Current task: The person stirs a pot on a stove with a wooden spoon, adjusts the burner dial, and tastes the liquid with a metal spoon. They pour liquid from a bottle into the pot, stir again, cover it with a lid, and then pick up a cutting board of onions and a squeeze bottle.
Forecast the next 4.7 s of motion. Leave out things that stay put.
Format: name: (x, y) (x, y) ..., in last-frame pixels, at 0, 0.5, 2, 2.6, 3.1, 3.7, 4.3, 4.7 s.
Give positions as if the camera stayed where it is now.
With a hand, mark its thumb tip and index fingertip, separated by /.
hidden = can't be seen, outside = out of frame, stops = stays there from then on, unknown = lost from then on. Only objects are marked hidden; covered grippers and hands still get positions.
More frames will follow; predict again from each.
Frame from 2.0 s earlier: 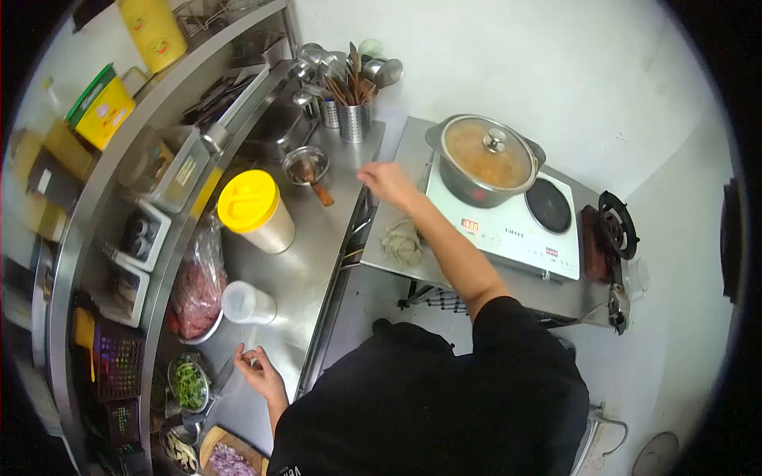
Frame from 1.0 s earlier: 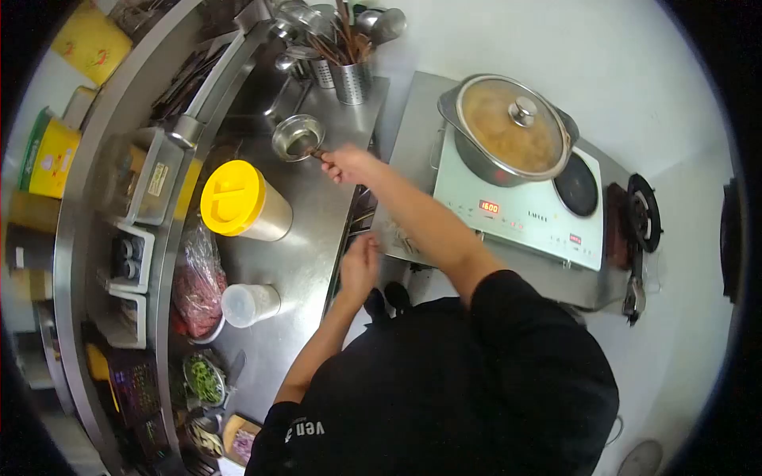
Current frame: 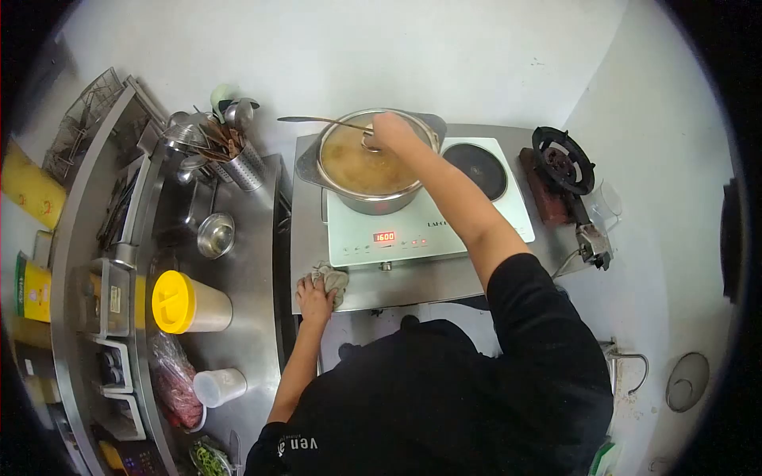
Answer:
wooden spatula: (327, 120) (379, 67) (562, 111) (560, 115) (539, 71) (392, 114) (420, 163) (390, 175)
glass pot lid: (370, 152) (420, 119) (568, 156) (566, 158) stops
beige cloth rag: (331, 283) (328, 280) (323, 285) (323, 285) (323, 285) (328, 279) (284, 170) (299, 163)
left hand: (333, 289)/(319, 272) (331, 287)/(318, 272) (422, 281)/(414, 254) (378, 265)/(388, 269) (377, 265)/(389, 270) (334, 282)/(322, 265) (284, 178)/(272, 168) (299, 168)/(289, 157)
right hand: (368, 141)/(380, 132) (426, 96)/(449, 94) (573, 138)/(584, 144) (568, 137)/(581, 134) (560, 104)/(561, 100) (432, 106)/(428, 105) (446, 150)/(451, 153) (417, 167)/(427, 170)

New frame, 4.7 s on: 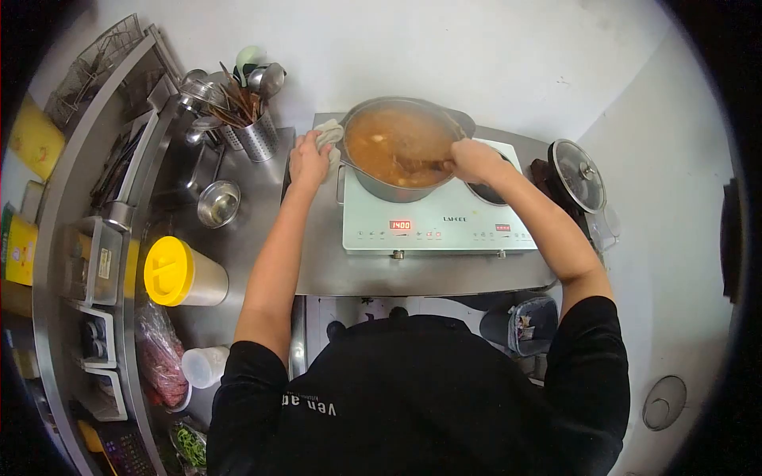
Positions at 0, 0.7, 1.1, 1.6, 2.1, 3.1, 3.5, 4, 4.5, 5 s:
wooden spatula: (426, 164) (459, 106) (476, 127) (472, 138) (428, 119) (425, 161) (425, 157) (429, 178) (414, 149) (436, 130)
right hand: (454, 161)/(463, 165) (502, 114)/(497, 114) (523, 132)/(519, 133) (519, 143)/(514, 142) (451, 119)/(455, 117) (438, 152)/(448, 161) (477, 145)/(475, 140) (464, 167)/(468, 170) (448, 144)/(449, 146) (464, 127)/(466, 129)

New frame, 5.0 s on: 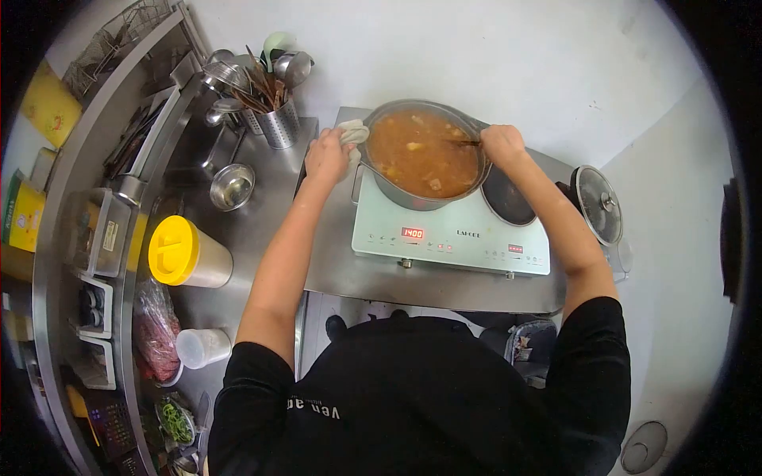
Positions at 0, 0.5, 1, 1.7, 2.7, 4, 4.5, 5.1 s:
wooden spatula: (462, 142) (476, 181) (451, 119) (459, 156) (457, 160) (428, 116) (444, 120) (465, 154)
beige cloth rag: (352, 136) (352, 135) (352, 135) (351, 134) (324, 241) (328, 258) stops
left hand: (349, 144)/(343, 129) (349, 143)/(343, 129) (349, 143)/(343, 128) (350, 143)/(342, 129) (326, 243)/(318, 228) (83, 368)/(78, 367) (98, 350)/(98, 352) (87, 358)/(86, 362)
right hand: (490, 142)/(492, 145) (492, 171)/(498, 182) (489, 120)/(495, 122) (485, 157)/(496, 158) (485, 219)/(488, 206) (467, 171)/(473, 161) (486, 175)/(489, 167) (504, 192)/(507, 191)

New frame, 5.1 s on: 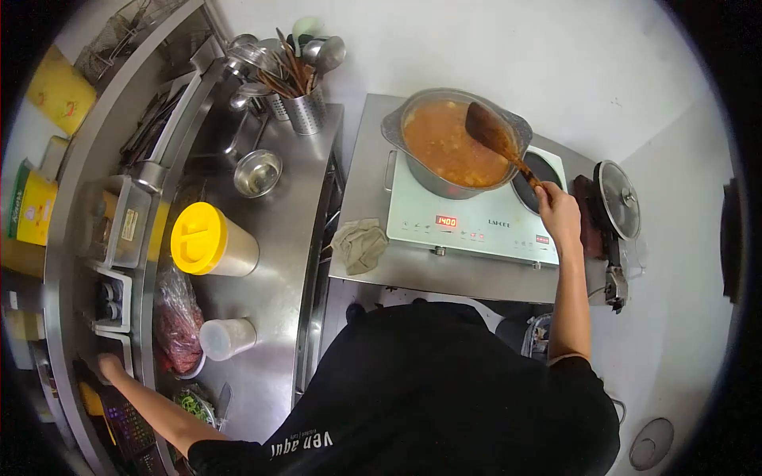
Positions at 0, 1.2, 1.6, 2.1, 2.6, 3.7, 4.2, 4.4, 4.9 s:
wooden spatula: (505, 145) (526, 148) (554, 128) (531, 124) (480, 177) (516, 127) (515, 124) (499, 100) (292, 182)
metal tasting spoon: hidden (459, 156) (505, 196) (616, 405) (446, 326) (447, 144) (473, 171) (509, 358) (230, 306)
left hand: (102, 353)/(101, 356) (444, 162)/(434, 160) (476, 198)/(462, 184) (479, 475)/outside (356, 388)/(331, 352) (434, 147)/(421, 144) (444, 175)/(428, 162) (391, 415)/(364, 356) (212, 354)/(204, 342)
right hand: (542, 184)/(544, 182) (587, 193)/(584, 182) (601, 179)/(600, 173) (583, 168)/(582, 163) (531, 183)/(534, 181) (582, 170)/(581, 163) (569, 173)/(567, 157) (545, 160)/(544, 145) (321, 189)/(316, 190)

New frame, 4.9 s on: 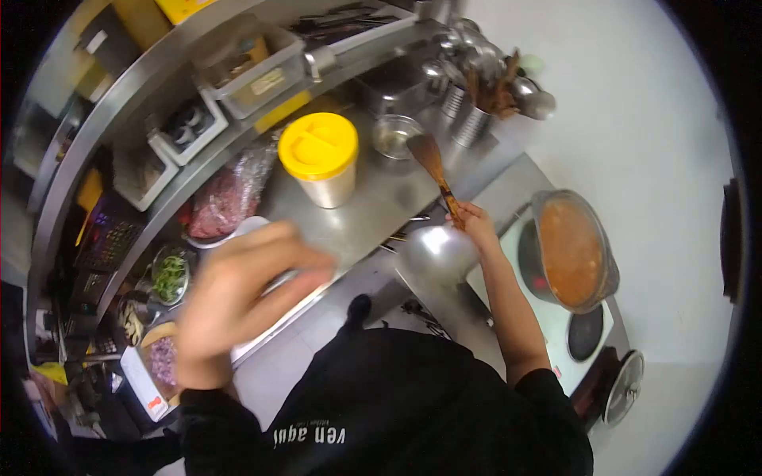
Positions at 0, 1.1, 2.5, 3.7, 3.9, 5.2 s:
wooden spatula: (437, 174) (398, 162) stops
metal tasting spoon: (399, 258) (359, 207) stops
yellow bottle cap: hidden hidden hidden hidden (603, 284) (588, 218)
right hand: (461, 203)/(454, 199) (439, 160)/(436, 161) unknown

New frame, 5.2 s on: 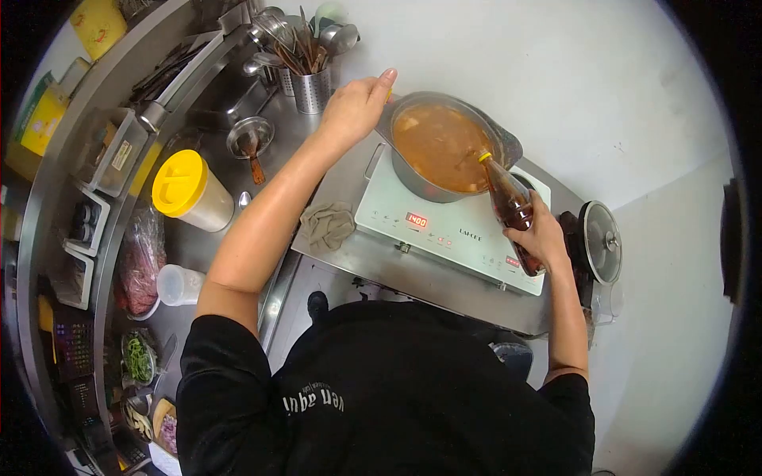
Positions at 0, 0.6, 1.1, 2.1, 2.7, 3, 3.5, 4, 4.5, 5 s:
clear bottle of brown sauce: hidden (515, 212) (471, 194) (266, 183) (161, 177) (190, 157) (65, 114) hidden (36, 113) hidden
yellow bottle cap: (391, 94) (396, 95) (456, 125) (175, 119) (143, 98) (174, 80) hidden hidden hidden hidden
yellow Knorr tub with green lid: (42, 115) (42, 115) (42, 115) (42, 115) (42, 115) (45, 108) (70, 69) stops
left hand: (394, 69)/(384, 96) (411, 88)/(397, 84) (464, 124)/(447, 114) (189, 109)/(169, 87) unknown

